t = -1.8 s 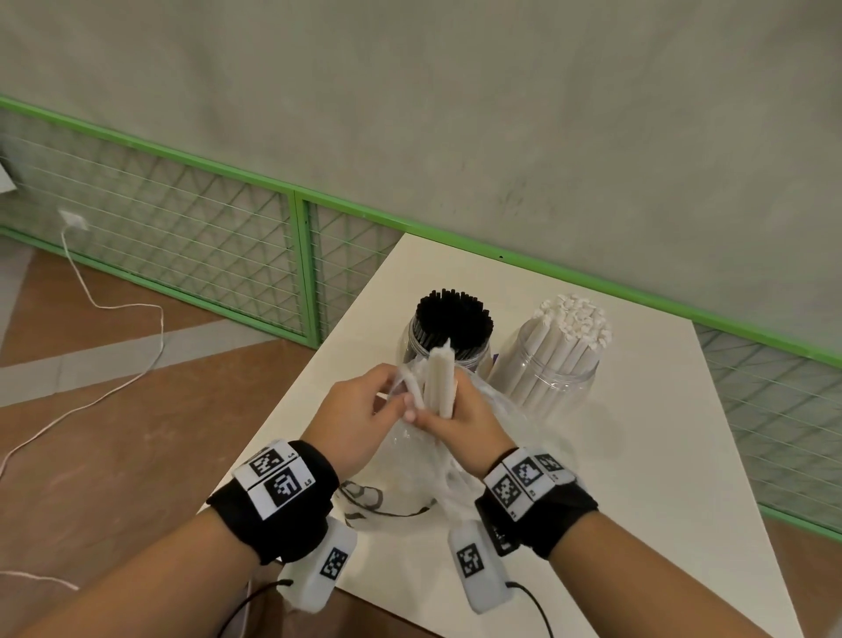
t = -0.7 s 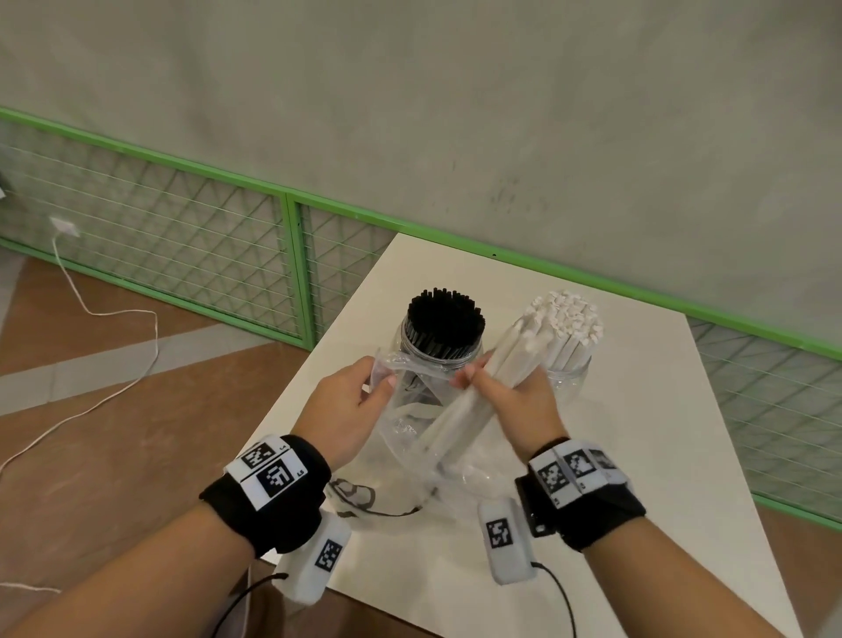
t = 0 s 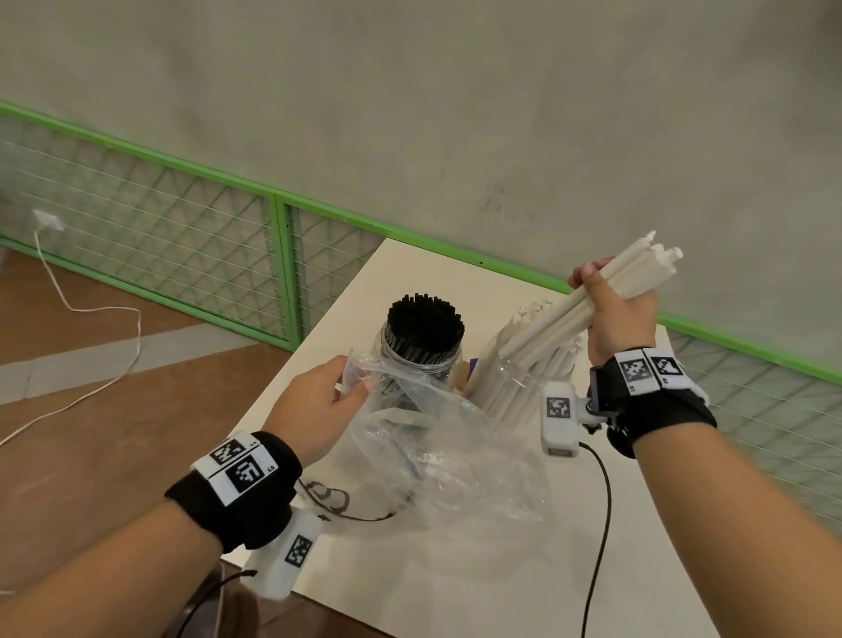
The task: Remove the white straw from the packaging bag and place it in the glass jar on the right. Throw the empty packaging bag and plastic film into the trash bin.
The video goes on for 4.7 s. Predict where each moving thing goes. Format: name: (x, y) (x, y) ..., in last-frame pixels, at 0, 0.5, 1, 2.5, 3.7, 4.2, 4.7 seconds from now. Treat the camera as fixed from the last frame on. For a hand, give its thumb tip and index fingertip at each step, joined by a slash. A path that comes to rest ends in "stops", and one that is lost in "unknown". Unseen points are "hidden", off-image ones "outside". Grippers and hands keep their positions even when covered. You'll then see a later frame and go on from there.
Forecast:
clear plastic film bag: (447, 450) (452, 448) (452, 452) (448, 450) (453, 427) (431, 445) (465, 422)
left hand: (371, 374)/(367, 383) (372, 378)/(375, 379) (372, 383)/(372, 385) (374, 377)/(371, 352) (461, 447)/(445, 388) (392, 475)/(438, 433) (369, 405)/(377, 351)
right hand: (584, 270)/(597, 271) (601, 287)/(620, 276) (545, 276)/(553, 257) (487, 391)/(504, 320) (432, 454)/(415, 436) (427, 514)/(484, 374) (506, 434)/(505, 429)

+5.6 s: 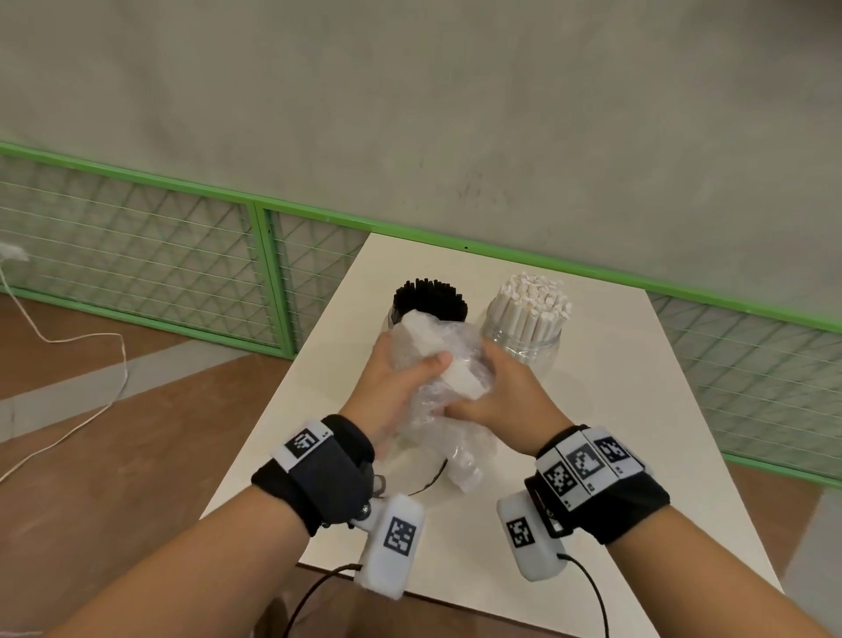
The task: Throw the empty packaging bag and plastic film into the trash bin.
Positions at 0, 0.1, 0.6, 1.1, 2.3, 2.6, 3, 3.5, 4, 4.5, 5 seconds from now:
clear plastic film bag: (441, 375) (456, 368) (428, 389) hidden hidden (208, 625) hidden hidden hidden hidden hidden
frosted packaging bag with black trim and print: (410, 471) (410, 471) (410, 471) (410, 471) (410, 471) (410, 471) (410, 471) (410, 471) (417, 509) (441, 541) (410, 575)
left hand: (449, 357)/(429, 329) (457, 360)/(407, 299) (454, 417)/(411, 341) unknown
right hand: (435, 408)/(450, 351) (451, 392)/(470, 358) (431, 398)/(426, 394) unknown

